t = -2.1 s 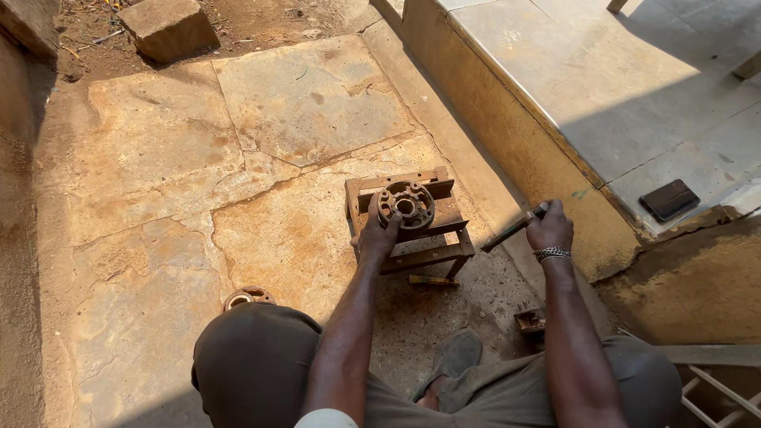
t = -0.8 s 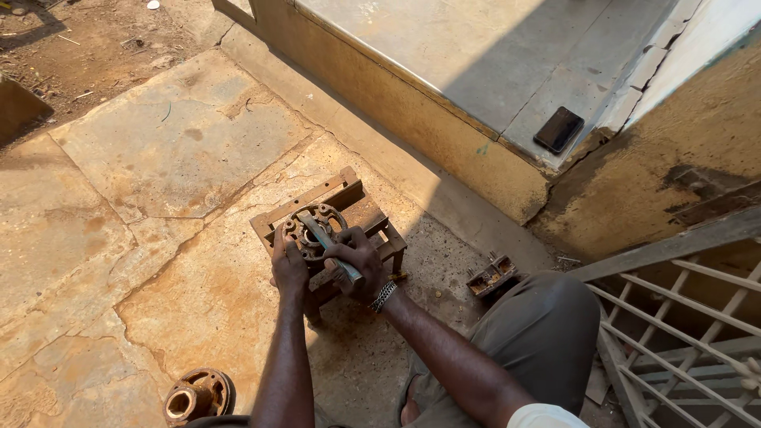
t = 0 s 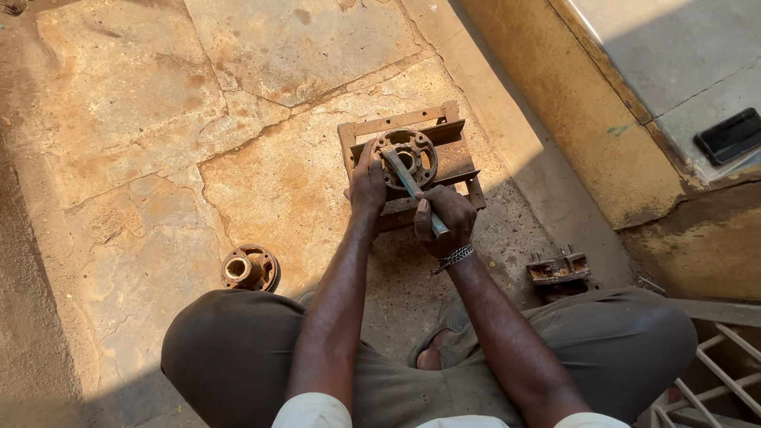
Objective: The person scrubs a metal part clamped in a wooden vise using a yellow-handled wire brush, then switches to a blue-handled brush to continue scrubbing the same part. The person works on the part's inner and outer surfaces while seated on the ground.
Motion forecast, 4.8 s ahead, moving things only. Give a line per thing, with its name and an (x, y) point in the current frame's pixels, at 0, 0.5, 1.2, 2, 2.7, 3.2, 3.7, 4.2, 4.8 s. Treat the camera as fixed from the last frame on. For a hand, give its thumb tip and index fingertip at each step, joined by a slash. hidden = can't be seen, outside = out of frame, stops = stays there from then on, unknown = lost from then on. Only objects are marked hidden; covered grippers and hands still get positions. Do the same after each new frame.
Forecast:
blue metal chisel: (414, 190) (436, 182) (448, 176) (444, 172) (450, 139) (450, 159) (425, 148) (431, 171) (461, 155)
left hand: (375, 152)/(371, 138) (375, 153)/(370, 137) (375, 152)/(370, 138) (392, 155)/(371, 139) (398, 159)/(378, 140) (397, 160)/(375, 139) (402, 163)/(380, 142) (396, 160)/(370, 144) (406, 163)/(377, 141)
right hand: (423, 199)/(418, 195) (447, 183)/(447, 196) (460, 162)/(456, 180) (454, 152)/(452, 170) (455, 144)/(457, 149) (458, 151)/(458, 161) (429, 169)/(433, 163) (439, 175)/(443, 188) (477, 157)/(471, 165)

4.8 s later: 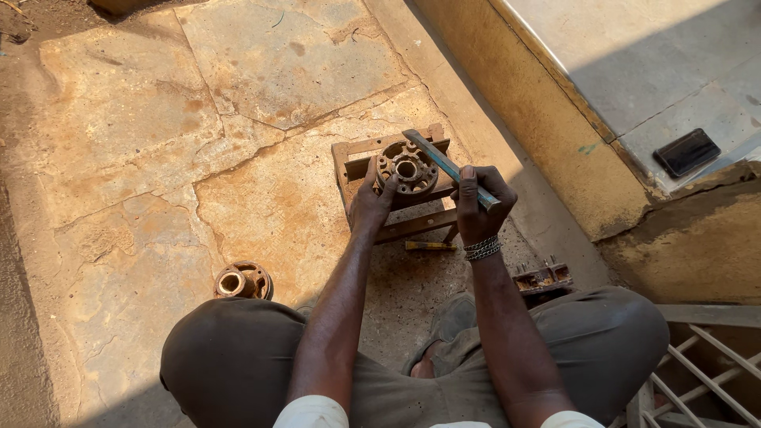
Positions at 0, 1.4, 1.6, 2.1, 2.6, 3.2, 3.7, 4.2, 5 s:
blue metal chisel: (449, 168) (443, 181) (439, 179) (440, 180) (439, 179) (439, 180) (426, 187) (433, 191) (421, 198)
left hand: (397, 178)/(370, 159) (400, 176)/(373, 157) (396, 175)/(370, 156) (398, 174)/(368, 153) (406, 181)/(377, 160) (398, 179)/(366, 166) (406, 190)/(364, 157) (406, 197)/(373, 155) (410, 196)/(373, 160)
right hand: (463, 169)/(458, 177) (460, 161)/(450, 176) (450, 167)/(445, 179) (453, 160)/(449, 175) (445, 175)/(445, 175) (455, 178)/(438, 174) (439, 183)/(430, 187) (449, 183)/(433, 188) (437, 193)/(427, 202)

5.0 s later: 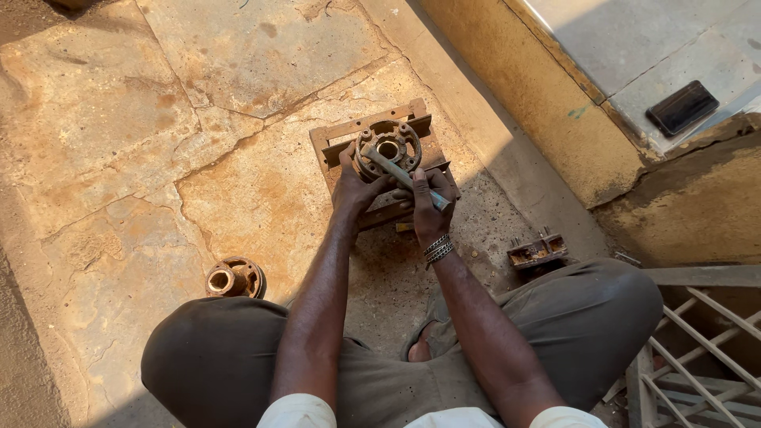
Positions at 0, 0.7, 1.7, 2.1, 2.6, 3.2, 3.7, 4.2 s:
blue metal chisel: (407, 180) (424, 173) (405, 169) (418, 172) (410, 180) (416, 185) (400, 170) (420, 163)
left hand: (397, 178)/(356, 143) (393, 178)/(353, 140) (378, 164)/(355, 144) (387, 170)/(355, 152) (396, 181)/(351, 143) (395, 174)/(354, 150) (396, 179)/(351, 152) (391, 173)/(354, 156)
right hand: (422, 174)/(414, 183) (447, 176)/(432, 175) (415, 169)/(413, 177) (430, 168)/(421, 173) (420, 171)/(415, 182) (424, 172)/(418, 185) (415, 175)/(413, 183) (430, 172)/(429, 178)

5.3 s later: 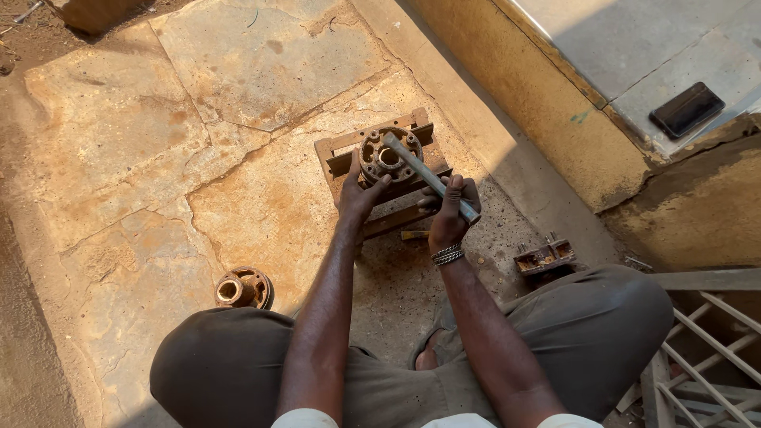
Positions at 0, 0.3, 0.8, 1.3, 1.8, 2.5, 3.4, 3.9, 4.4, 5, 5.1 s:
blue metal chisel: (430, 177) (410, 182) (409, 179) (427, 179) (407, 174) (401, 179) (406, 180) (422, 178) (400, 185) stops
left hand: (391, 180)/(349, 147) (388, 182)/(354, 152) (385, 182)/(353, 151) (384, 179)/(353, 147) (387, 183)/(355, 165) (394, 183)/(347, 149) (394, 185)/(348, 159) (392, 188)/(351, 151) (389, 183)/(349, 164) stops
right hand: (453, 177)/(437, 181) (427, 181)/(418, 188) (428, 176)/(424, 188) (446, 176)/(433, 185) (424, 176)/(424, 182) (420, 176)/(414, 185) (421, 180)/(421, 191) (435, 174)/(428, 188) (411, 181)/(411, 190) (407, 185)/(410, 195) (413, 181)/(411, 193)

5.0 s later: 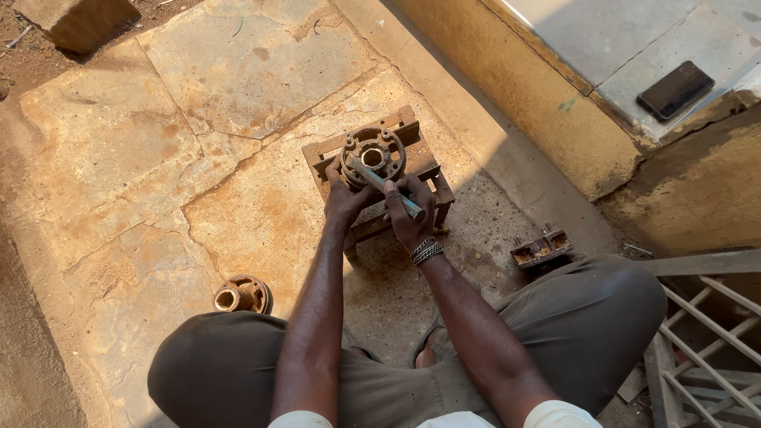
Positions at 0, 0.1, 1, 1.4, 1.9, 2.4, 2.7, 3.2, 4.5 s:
blue metal chisel: (386, 188) (391, 186) (390, 181) (388, 186) (390, 183) (394, 180) (391, 186) (404, 171) (401, 177)
right hand: (395, 182)/(400, 192) (401, 178)/(401, 190) (402, 179)/(405, 188) (397, 182)/(400, 192) (403, 175)/(391, 176) (403, 170)/(393, 178) (400, 172)/(391, 180) (413, 188)/(410, 179) (408, 168)/(403, 178)

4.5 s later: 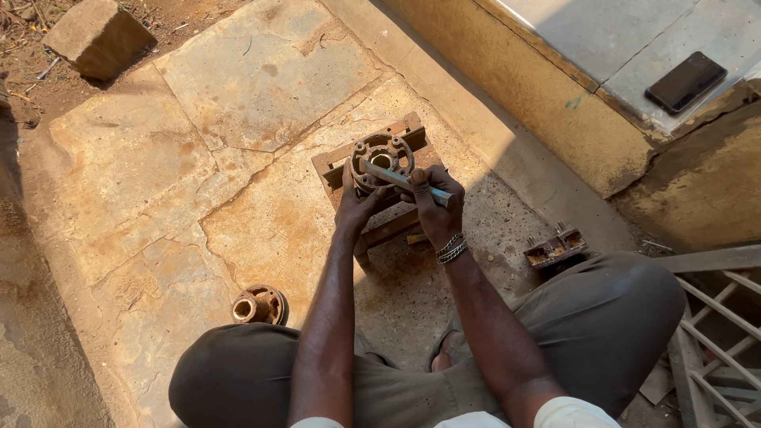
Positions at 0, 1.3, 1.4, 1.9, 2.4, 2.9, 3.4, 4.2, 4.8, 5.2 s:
blue metal chisel: (408, 183) (407, 181) (402, 188) (413, 180) (399, 191) (411, 180) (399, 192) (402, 194) (424, 173) (415, 185)
left hand: (387, 191)/(345, 161) (384, 182)/(338, 170) (379, 187)/(353, 164) (376, 185)/(349, 161) (375, 185)/(353, 161) (373, 183)/(354, 162) (373, 193)/(351, 161) (364, 188)/(352, 163) (385, 190)/(341, 164) (386, 190)/(347, 159)
right hand: (414, 174)/(410, 184) (416, 182)/(413, 186) (408, 179)/(407, 192) (423, 184)/(418, 186) (413, 185)/(411, 193) (424, 183)/(418, 183) (400, 188)/(402, 196) (410, 190)/(407, 197) (447, 178)/(428, 176) (429, 186)/(414, 186)

